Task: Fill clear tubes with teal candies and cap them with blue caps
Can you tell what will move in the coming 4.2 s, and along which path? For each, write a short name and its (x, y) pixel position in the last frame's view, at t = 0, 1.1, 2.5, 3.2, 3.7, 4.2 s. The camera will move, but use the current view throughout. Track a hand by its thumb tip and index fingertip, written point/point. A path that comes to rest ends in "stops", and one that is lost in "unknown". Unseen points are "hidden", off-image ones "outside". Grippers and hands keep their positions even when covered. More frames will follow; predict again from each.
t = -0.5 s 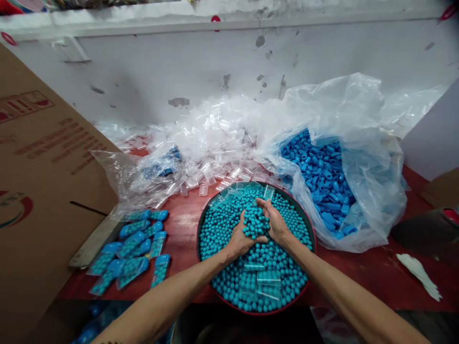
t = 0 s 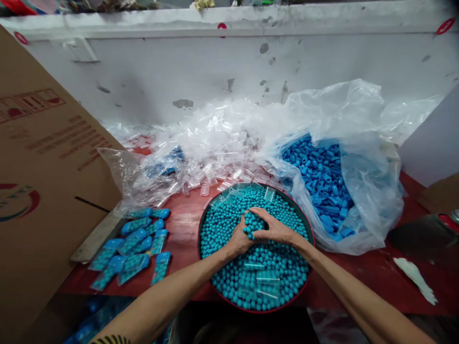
clear tube of teal candies: hidden (267, 229) (285, 249) stops
clear tube of teal candies: hidden hidden hidden (236, 196) (236, 196) (240, 220)
right hand: (254, 234)/(249, 210) (264, 229)/(260, 217) (263, 199)/(265, 191) (253, 211)/(252, 207) (257, 209)/(255, 203) (244, 215)/(245, 214)

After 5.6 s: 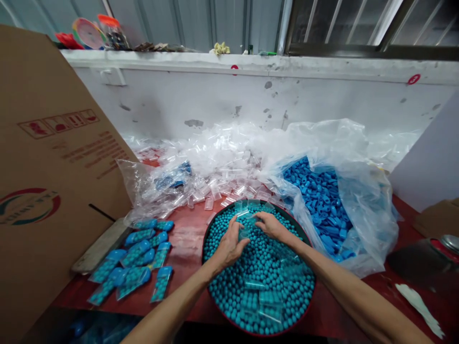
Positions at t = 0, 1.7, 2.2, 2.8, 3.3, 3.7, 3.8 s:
clear tube of teal candies: (246, 222) (245, 239) (263, 246) (288, 255) stops
left hand: (246, 242)/(245, 231) (247, 255)/(244, 226) unknown
right hand: (257, 223)/(253, 220) (251, 236)/(245, 237) (239, 233)/(237, 221) (272, 210)/(270, 214) (248, 231)/(244, 229) (252, 218)/(250, 221) (259, 209)/(257, 215)

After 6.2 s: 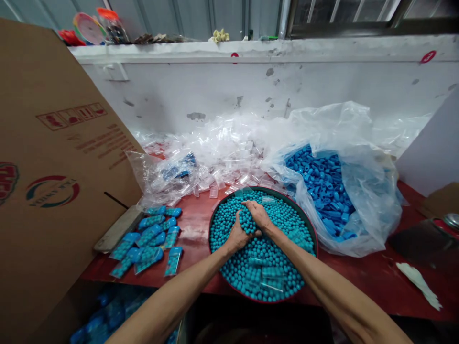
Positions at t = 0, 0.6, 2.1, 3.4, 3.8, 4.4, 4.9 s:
clear tube of teal candies: (247, 225) (235, 234) hidden hidden hidden hidden hidden
handful of blue caps: hidden hidden hidden hidden (323, 190) (312, 176) (277, 205)
left hand: (258, 233)/(243, 208) (242, 245)/(238, 215) (309, 231)/(307, 243) unknown
right hand: (247, 201)/(240, 205) (234, 223)/(231, 228) (306, 247)/(296, 244) (318, 171)/(312, 175) (318, 174)/(316, 181) (316, 175)/(312, 174) (274, 198)/(272, 193)

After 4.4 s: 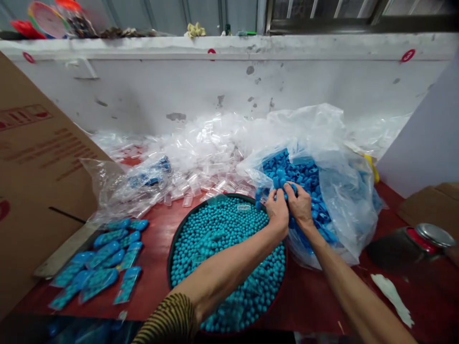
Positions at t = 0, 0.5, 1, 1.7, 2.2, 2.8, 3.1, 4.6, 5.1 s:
handful of blue caps: (283, 186) (242, 223) (221, 228) stops
clear tube of teal candies: hidden hidden hidden hidden hidden hidden hidden (193, 219) (195, 253)
left hand: (279, 191)/(282, 189) (251, 214)/(251, 210) (218, 215)/(222, 209) (199, 267)/(200, 257) (193, 256)/(190, 254) (192, 217)/(197, 211) (201, 249)/(207, 240) (194, 214)/(196, 215) (200, 254)/(199, 250)
right hand: (287, 185)/(285, 183) (246, 210)/(246, 203) (259, 225)/(255, 223) (232, 247)/(229, 238) (217, 247)/(213, 245) (199, 215)/(195, 212) (205, 213)/(202, 213) (203, 218)/(205, 220) (247, 236)/(242, 228)

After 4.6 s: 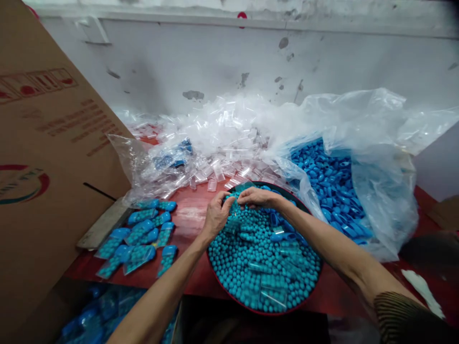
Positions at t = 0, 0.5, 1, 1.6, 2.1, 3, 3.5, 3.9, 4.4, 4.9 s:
clear tube of teal candies: (232, 204) (237, 236) (247, 244) (248, 234) (246, 236) (251, 233) (251, 236) (248, 241) (252, 245) (249, 256)
blue plastic cap: hidden hidden hidden hidden (262, 227) (255, 224) (253, 227) (250, 230) (253, 234) (246, 243)
left hand: (234, 199)/(233, 199) (246, 238)/(241, 234) (254, 246)/(254, 237) (256, 235)/(257, 229) (254, 234)/(253, 227) (258, 237)/(256, 222) (258, 238)/(255, 219) (257, 239)/(254, 227) (259, 249)/(257, 226) (256, 252)/(252, 245)
right hand: (240, 203)/(242, 206) (283, 223)/(276, 215) (273, 209)/(272, 211) (273, 229)/(256, 225) (272, 231)/(262, 230) (265, 230)/(261, 228) (265, 236)/(259, 234) (266, 243)/(261, 236) (254, 274)/(253, 229) (247, 280)/(245, 246)

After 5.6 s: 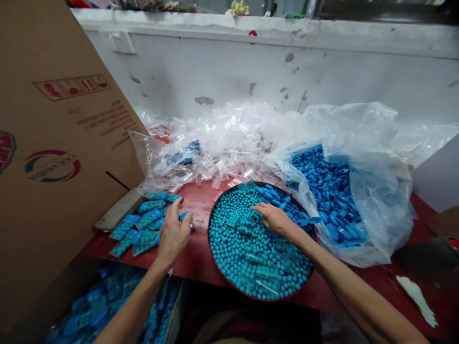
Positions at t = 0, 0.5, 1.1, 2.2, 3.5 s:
clear tube of teal candies: (185, 218) (186, 205) stops
blue plastic cap: (205, 214) (182, 201) stops
clear tube of teal candies: hidden (248, 205) (248, 208) (247, 223) (238, 216)
left hand: (193, 212)/(187, 198) (246, 207)/(249, 199) (251, 206)/(250, 204) (253, 218)/(250, 217) (239, 214)/(237, 212)
right hand: (263, 217)/(251, 211) (255, 208)/(251, 201) (274, 210)/(272, 209) (277, 222)/(277, 212) (251, 209)/(248, 207)

